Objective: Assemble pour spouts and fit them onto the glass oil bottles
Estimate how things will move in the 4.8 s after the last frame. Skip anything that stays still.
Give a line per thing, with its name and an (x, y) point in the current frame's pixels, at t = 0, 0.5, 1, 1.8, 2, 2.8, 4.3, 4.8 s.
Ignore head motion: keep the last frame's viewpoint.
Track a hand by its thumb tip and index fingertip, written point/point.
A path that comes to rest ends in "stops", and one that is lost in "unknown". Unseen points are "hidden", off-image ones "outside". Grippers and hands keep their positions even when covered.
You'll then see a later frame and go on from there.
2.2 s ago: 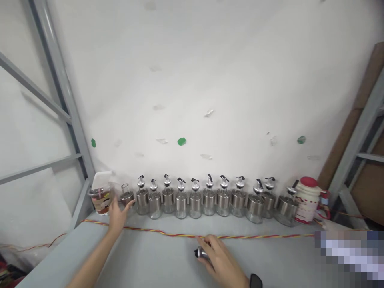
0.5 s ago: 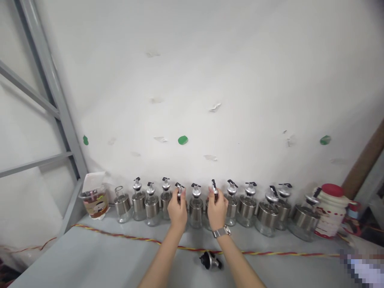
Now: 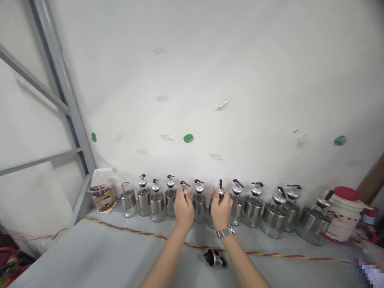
silver and black pour spout: (185, 188) (189, 187) (189, 187) (214, 229) stops
silver and black pour spout: (220, 190) (217, 190) (220, 187) (221, 187) (222, 187) (182, 269) stops
left hand: (187, 192)/(184, 185) (192, 191)/(190, 184) (194, 188)/(192, 181) (206, 231)/(199, 226) (205, 222)/(202, 219) (173, 182)/(166, 176) (175, 186)/(170, 184) (179, 183)/(171, 176)
right hand: (215, 190)/(218, 187) (211, 191)/(214, 188) (216, 189)/(219, 184) (217, 188)/(217, 184) (218, 188)/(219, 183) (216, 193)/(222, 200) (235, 192)/(237, 191) (237, 189)/(239, 189)

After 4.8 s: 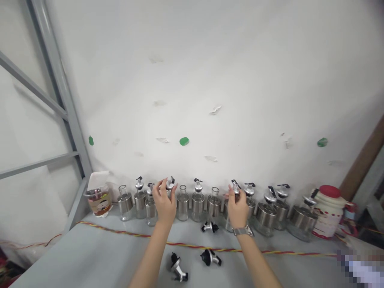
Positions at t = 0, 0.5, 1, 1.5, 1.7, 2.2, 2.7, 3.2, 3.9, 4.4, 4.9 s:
silver and black pour spout: (170, 183) (199, 228) (185, 224) (185, 224) (185, 224) (185, 224) (185, 224) (185, 224) (185, 224) hidden hidden
silver and black pour spout: (235, 188) (235, 188) (236, 186) (197, 217) (201, 237) stops
silver and black pour spout: (150, 189) (150, 189) (150, 189) (150, 189) (151, 189) (150, 190) (150, 190) (151, 188) (179, 190) (178, 233) (178, 233)
silver and black pour spout: (198, 186) (198, 186) (198, 186) (198, 186) (198, 186) (199, 185) (199, 187) (200, 186) (215, 176) (192, 221) (187, 234)
left hand: (175, 185)/(168, 178) (205, 246)/(206, 229) (166, 182)/(162, 176) (156, 191)/(147, 185) (155, 191)/(149, 186) (154, 192)/(149, 189) (156, 191)/(152, 189) (157, 190)/(153, 187) (180, 197)/(177, 189) (156, 185)/(155, 183) (145, 186)/(139, 183)
right hand: (231, 190)/(233, 189) (231, 189)/(231, 191) (231, 187)/(232, 187) (200, 217)/(204, 214) (197, 205)/(200, 204) (195, 188)/(198, 186) (198, 190)/(198, 186) (197, 191)/(196, 189) (210, 179)/(212, 175) (192, 213)/(193, 208) (237, 179)/(237, 182)

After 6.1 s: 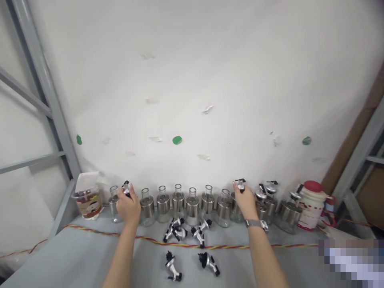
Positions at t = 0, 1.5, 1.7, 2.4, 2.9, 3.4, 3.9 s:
silver and black pour spout: (127, 188) (124, 180) (174, 187) hidden hidden hidden hidden
silver and black pour spout: (241, 185) (238, 177) (192, 218) (197, 266) hidden hidden hidden
silver and black pour spout: (261, 192) (261, 192) (261, 192) (261, 194) (261, 194) (269, 195) (263, 191)
glass oil bottle with steel sleeve: (260, 211) (260, 211) (260, 211) (260, 211) (253, 218) (258, 218) (255, 215)
left hand: (132, 188)/(122, 188) (135, 178)/(125, 174) (178, 191)/(176, 190) (180, 187)/(180, 180) (201, 208)/(205, 195) stops
right hand: (234, 183)/(236, 188) (230, 177)/(235, 174) (191, 225)/(194, 218) unknown

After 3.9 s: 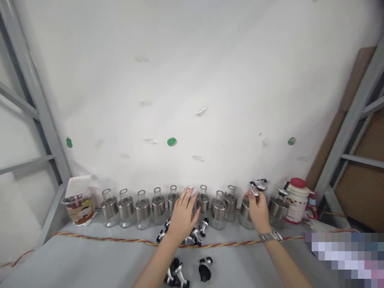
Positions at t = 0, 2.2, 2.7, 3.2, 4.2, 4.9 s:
silver and black pour spout: (283, 191) hidden (296, 198) (282, 211) (232, 259) (232, 259)
glass oil bottle with steel sleeve: (247, 212) (259, 215) stops
glass oil bottle with steel sleeve: (278, 210) (278, 210) (282, 220) hidden hidden (285, 217)
left hand: (197, 208)/(200, 195) (207, 217)/(212, 203) unknown

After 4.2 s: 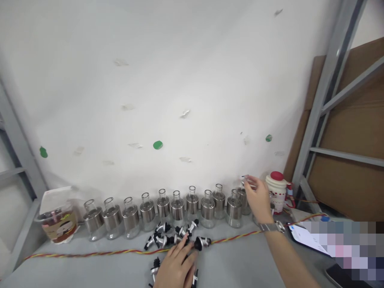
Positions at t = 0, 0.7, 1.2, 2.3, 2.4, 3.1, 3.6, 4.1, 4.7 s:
silver and black pour spout: (247, 181) (243, 183) (245, 183) (241, 179) (241, 179) (239, 178) (243, 179) (200, 234) (195, 255)
left hand: (192, 264)/(198, 253) (191, 260)/(196, 252) (187, 256)/(193, 238) (185, 260)/(189, 233) (186, 260)/(190, 234) (186, 262)/(191, 235) (189, 260)/(192, 237) (186, 264)/(183, 235) (161, 253)/(160, 239)
right hand: (243, 181)/(243, 176) (239, 183)/(242, 183) (240, 184)/(241, 186) (240, 183)/(242, 177) (238, 184)/(243, 176) (237, 183)/(240, 177) (240, 181)/(243, 179) (200, 244)/(196, 225) (204, 256)/(207, 243)

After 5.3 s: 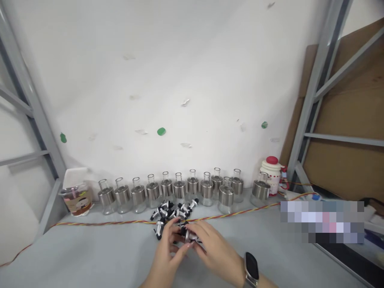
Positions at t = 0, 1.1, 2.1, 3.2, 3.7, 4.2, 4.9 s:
silver and black pour spout: (188, 235) (179, 231) (181, 250) (175, 240) (180, 249) (181, 256) (179, 239)
black spout lever: hidden (185, 228) (186, 246) (179, 230) (182, 237) (186, 246) (206, 222)
left hand: (187, 241)/(181, 221) (176, 227)/(181, 223) (180, 233)/(186, 240) (171, 218)/(180, 235) (179, 228)/(187, 256) (180, 234)/(185, 271) (185, 235)/(184, 232)
right hand: (195, 246)/(183, 231) (216, 201)/(213, 207) (187, 251)/(190, 248) (208, 219)/(208, 219) (184, 247)/(181, 237) (185, 249)/(191, 254) (205, 214)/(206, 218)

